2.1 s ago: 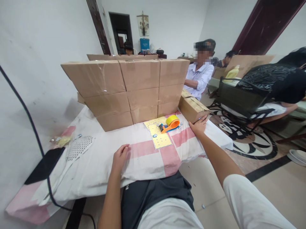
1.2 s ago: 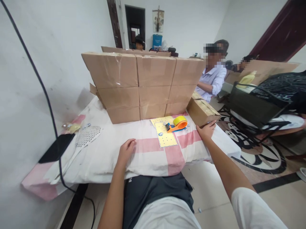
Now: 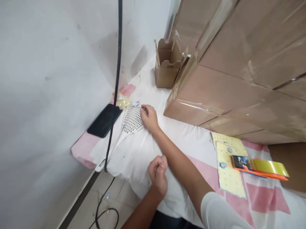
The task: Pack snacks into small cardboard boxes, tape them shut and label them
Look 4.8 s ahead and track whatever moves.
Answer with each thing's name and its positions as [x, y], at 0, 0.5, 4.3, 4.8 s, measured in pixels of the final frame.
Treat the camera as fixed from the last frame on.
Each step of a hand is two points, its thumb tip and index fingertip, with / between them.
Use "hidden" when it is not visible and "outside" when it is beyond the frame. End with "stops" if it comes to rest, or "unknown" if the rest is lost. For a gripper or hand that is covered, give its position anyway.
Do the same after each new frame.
small cardboard box with torn flaps: [167, 65] [167, 65] [234, 192] [206, 185]
bunch of small blue and white labels: hidden hidden [211, 145] [198, 156]
left hand: [161, 160]/[159, 171] [164, 73]/[160, 65] [156, 157]/[169, 142] [192, 161]/[201, 153]

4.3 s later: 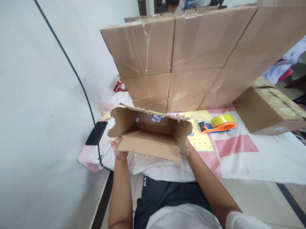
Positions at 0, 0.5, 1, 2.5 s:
small cardboard box with torn flaps: [149, 134] [147, 136] [144, 138] [179, 103]
bunch of small blue and white labels: [156, 118] [155, 130] [155, 132] [174, 136]
left hand: [111, 134]/[127, 126] [152, 134]/[159, 128] [154, 132]/[159, 128] [146, 136]/[145, 129]

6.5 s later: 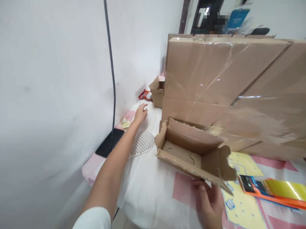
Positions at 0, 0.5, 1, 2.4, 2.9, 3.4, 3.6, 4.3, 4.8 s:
small cardboard box with torn flaps: [194, 156] [187, 154] [181, 152] [188, 161] [185, 161] [181, 165] [186, 178] [194, 183] [190, 182]
red snack packet: [145, 95] [147, 93] [149, 88] [248, 217] [248, 217] [248, 217] [248, 217] hidden hidden

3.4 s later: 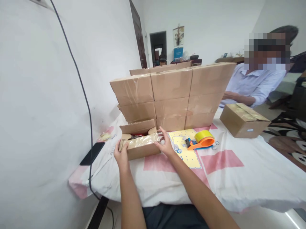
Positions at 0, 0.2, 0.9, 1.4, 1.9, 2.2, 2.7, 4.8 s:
small cardboard box with torn flaps: [141, 142] [143, 148] [146, 146] [145, 148] [146, 146] [143, 147] stops
orange tape dispenser with yellow tape: [201, 141] [201, 141] [201, 141] [199, 140] [197, 141] [194, 142] [188, 145] [200, 138]
left hand: [126, 142]/[121, 139] [127, 145]/[123, 140] [140, 144]/[141, 140] [142, 144]/[143, 143] [145, 143]/[145, 143] [169, 148]/[170, 144] [186, 152]/[187, 153] [185, 155]/[187, 156]
right hand: [154, 142]/[159, 127] [159, 142]/[162, 125] [165, 134]/[163, 132] [206, 136]/[205, 139] [199, 133]/[196, 133] [198, 135]/[193, 136] [197, 138]/[188, 143] [206, 134]/[201, 136]

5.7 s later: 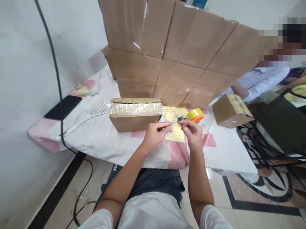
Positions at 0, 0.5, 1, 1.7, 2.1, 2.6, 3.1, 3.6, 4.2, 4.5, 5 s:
strip of clear tape: [176, 123] [162, 128] [119, 116] [111, 105] [114, 105] [115, 106] [116, 105] [117, 106] [119, 107] hidden hidden
left hand: [173, 127]/[174, 124] [160, 128]/[158, 113] [111, 110]/[110, 108] [104, 108]/[108, 109] [110, 112]/[113, 105] [112, 114]/[114, 112] [112, 113]/[115, 104] [113, 111]/[116, 104] [121, 116]/[114, 101] [120, 113]/[114, 99] [119, 112]/[116, 100]
right hand: [182, 125]/[179, 124] [163, 129]/[163, 133] [120, 114]/[125, 118] [115, 97]/[119, 103] [117, 99]/[118, 103] [118, 103]/[121, 102] [118, 103]/[122, 97] [118, 103]/[121, 98] [123, 100]/[121, 97] [136, 123]/[139, 125] [164, 122]/[161, 122]

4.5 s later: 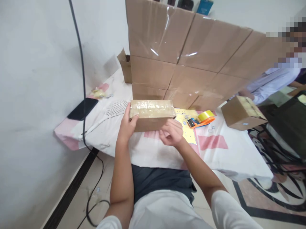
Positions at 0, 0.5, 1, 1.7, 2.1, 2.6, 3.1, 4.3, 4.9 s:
left hand: [138, 113]/[132, 101] [137, 112]/[133, 102] [133, 111]/[135, 106] [133, 112]/[134, 108] [133, 112]/[135, 109] [133, 113]/[134, 109] [133, 113]/[134, 109] [136, 112]/[136, 108] [136, 111]/[137, 109]
right hand: [155, 123]/[157, 125] [176, 124]/[173, 123] [177, 120]/[176, 120] [174, 123]/[172, 123] [173, 125]/[172, 124] [176, 125]/[174, 125] [174, 127]/[172, 125] [168, 135]/[169, 126] [164, 135]/[172, 122]

